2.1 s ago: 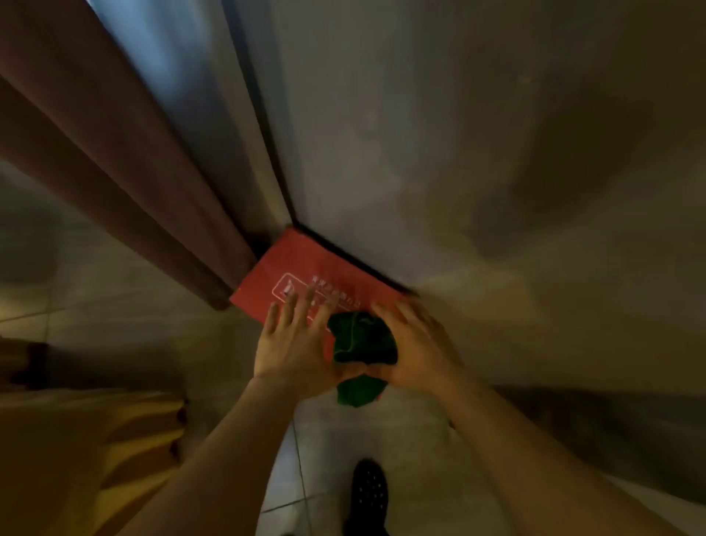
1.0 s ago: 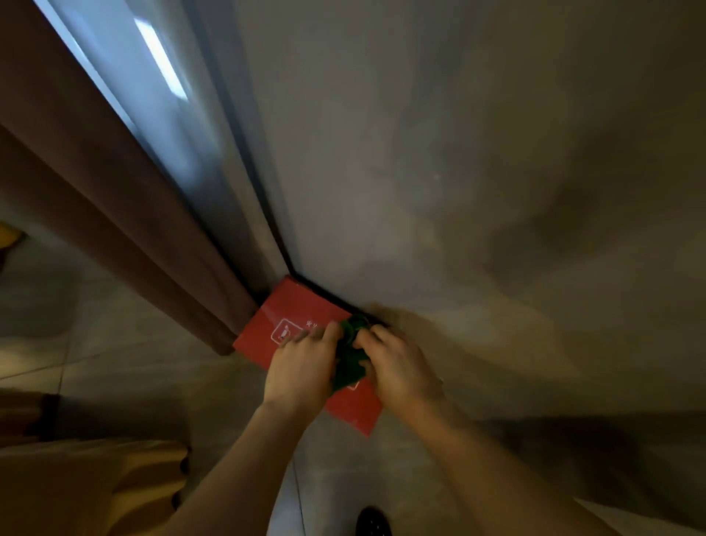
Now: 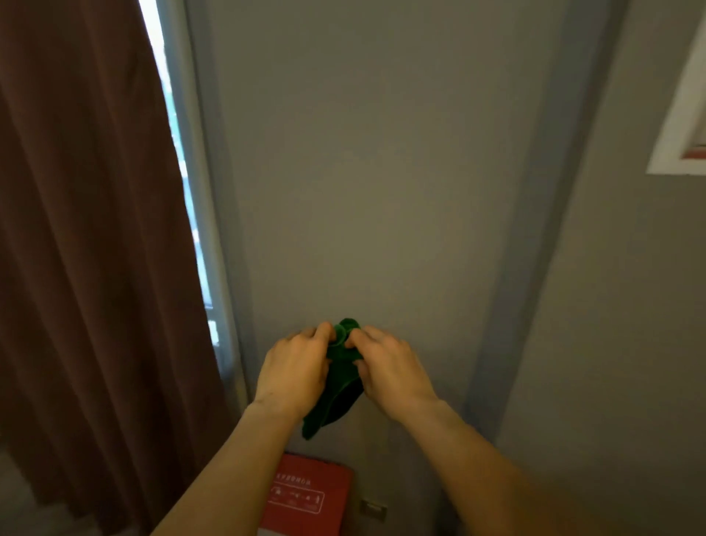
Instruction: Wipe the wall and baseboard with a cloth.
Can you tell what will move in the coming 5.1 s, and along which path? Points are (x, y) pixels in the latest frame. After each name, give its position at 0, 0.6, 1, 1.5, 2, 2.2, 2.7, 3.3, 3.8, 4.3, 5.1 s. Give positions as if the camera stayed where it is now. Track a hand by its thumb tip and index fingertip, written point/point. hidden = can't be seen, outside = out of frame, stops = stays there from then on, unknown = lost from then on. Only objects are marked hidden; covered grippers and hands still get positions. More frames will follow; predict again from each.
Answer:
green cloth: (341, 376) outside outside outside (681, 467) (665, 495) outside outside outside outside outside
left hand: (324, 353)/(330, 338) (662, 369)/(669, 354) outside outside (644, 441)/(645, 426) (631, 473)/(633, 457) outside outside outside outside outside
right hand: (364, 359)/(350, 343) outside outside outside (701, 464)/(679, 441) (679, 490)/(661, 468) outside outside outside outside outside

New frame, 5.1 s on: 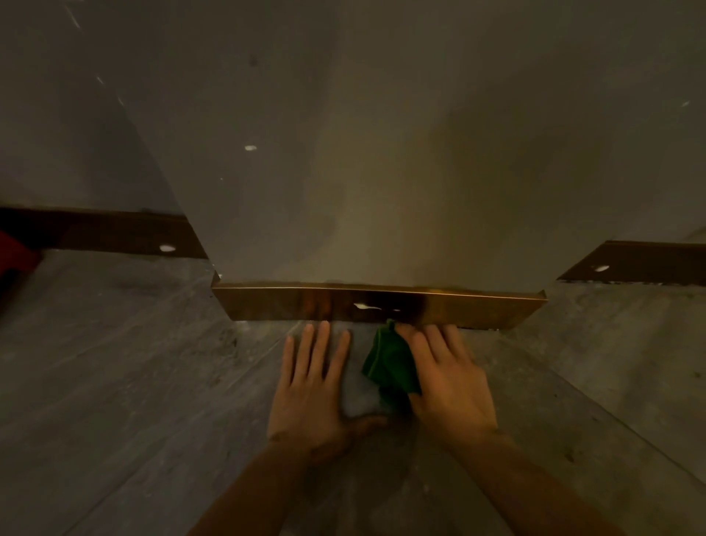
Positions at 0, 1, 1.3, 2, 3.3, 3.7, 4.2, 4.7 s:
green cloth: (393, 362) (387, 340) (413, 339) (502, 352) (535, 213) outside outside (684, 293)
left hand: (387, 415)/(346, 329) (383, 415)/(339, 338) (382, 414)/(340, 339) (386, 413)/(342, 332) (497, 235)/(500, 172) outside outside (666, 306)/(674, 278)
right hand: (404, 395)/(402, 332) (399, 321)/(391, 313) (430, 318)/(421, 317) (511, 367)/(508, 327) (531, 257)/(558, 195) outside outside (690, 307)/(694, 267)

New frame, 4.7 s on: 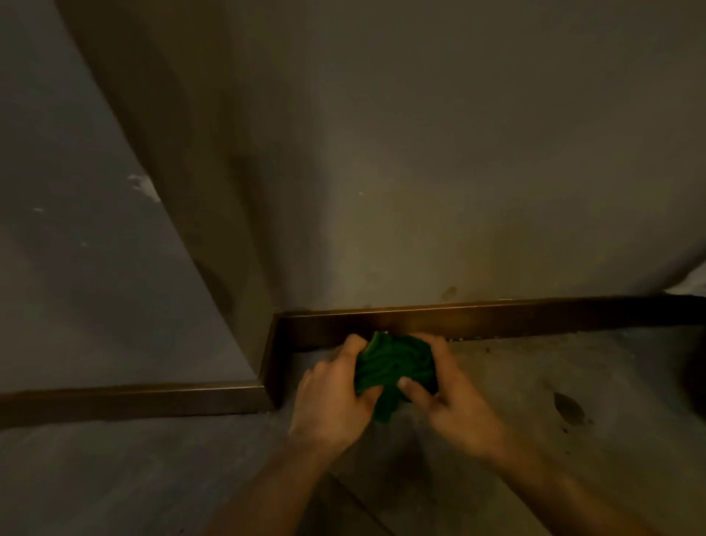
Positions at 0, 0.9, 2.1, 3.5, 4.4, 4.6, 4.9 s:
green cloth: (393, 368) (427, 361) (391, 358) (451, 361) (387, 380) (389, 376) (385, 371)
left hand: (382, 382)/(375, 355) (402, 414)/(359, 341) (396, 418)/(350, 357) (440, 410)/(401, 319) (368, 391)/(373, 350) (372, 386)/(374, 346) (362, 384)/(373, 352)
right hand: (401, 382)/(404, 339) (424, 391)/(441, 325) (420, 380)/(400, 343) (453, 367)/(469, 325) (398, 396)/(385, 351) (405, 390)/(388, 345) (405, 383)/(386, 338)

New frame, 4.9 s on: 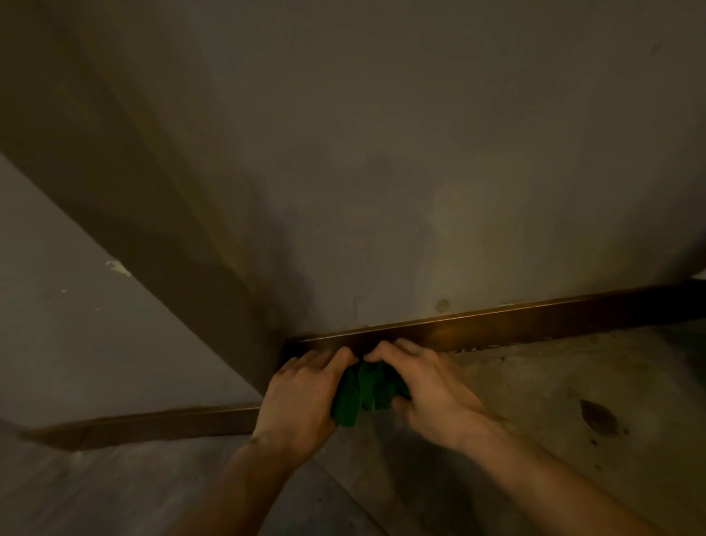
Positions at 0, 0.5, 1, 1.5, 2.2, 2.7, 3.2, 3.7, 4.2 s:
green cloth: (367, 388) (274, 407) outside outside outside outside outside (7, 429) (18, 416)
left hand: (350, 401)/(354, 371) (257, 415)/(261, 373) outside outside outside outside outside (3, 476)/(3, 436) (3, 477)/(2, 436)
right hand: (390, 398)/(363, 356) (302, 421)/(266, 376) (8, 425)/outside outside outside outside outside (25, 441)/outside (20, 425)/(24, 416)

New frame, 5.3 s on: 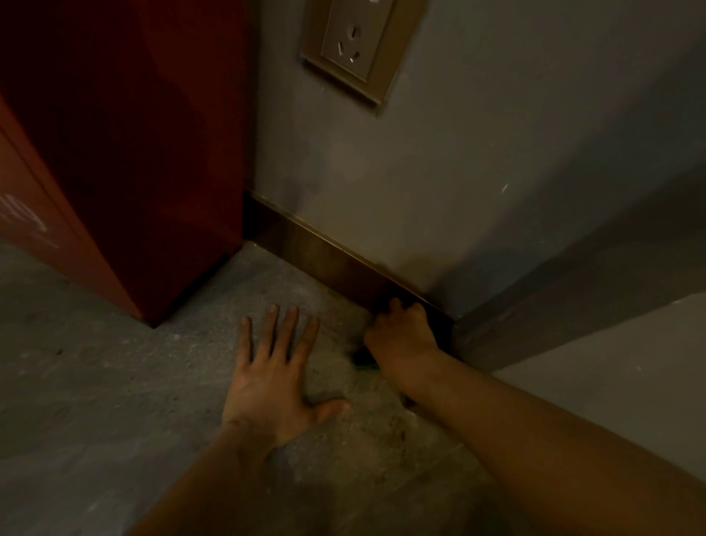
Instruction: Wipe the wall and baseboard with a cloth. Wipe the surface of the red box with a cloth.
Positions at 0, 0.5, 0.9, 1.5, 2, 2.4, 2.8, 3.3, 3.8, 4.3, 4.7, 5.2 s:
green cloth: (377, 340) (352, 360) (299, 378) (343, 394) (350, 453) (369, 472) outside hidden hidden hidden hidden hidden
left hand: (349, 403)/(315, 319) (348, 407)/(315, 310) (345, 423)/(324, 335) (346, 419)/(348, 361) (333, 461)/(329, 422) (351, 483)/(355, 418) outside unknown
right hand: (397, 358)/(387, 337) (370, 369)/(363, 343) (319, 414)/(310, 330) (349, 424)/(346, 363) (367, 487)/(364, 437) (392, 500)/(386, 452) outside unknown

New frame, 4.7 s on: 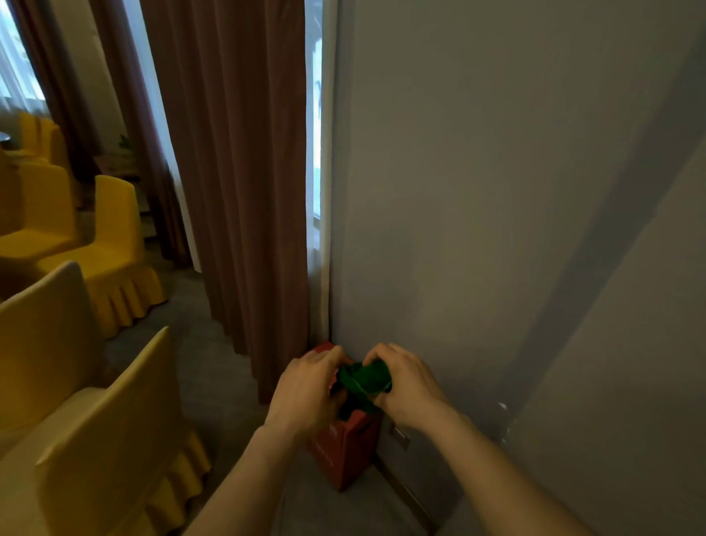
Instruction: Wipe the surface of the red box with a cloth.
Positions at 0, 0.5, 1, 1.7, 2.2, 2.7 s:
green cloth: (362, 385) (355, 354) (362, 345) (354, 381) (351, 388) (352, 382)
left hand: (345, 392)/(347, 374) (342, 360)/(342, 346) (351, 348)/(352, 339) (345, 382)/(347, 374) (354, 401)/(343, 377) (348, 400)/(338, 369)
right hand: (372, 395)/(366, 368) (362, 363)/(357, 342) (372, 354)/(364, 339) (359, 390)/(355, 373) (348, 412)/(352, 378) (352, 403)/(360, 370)

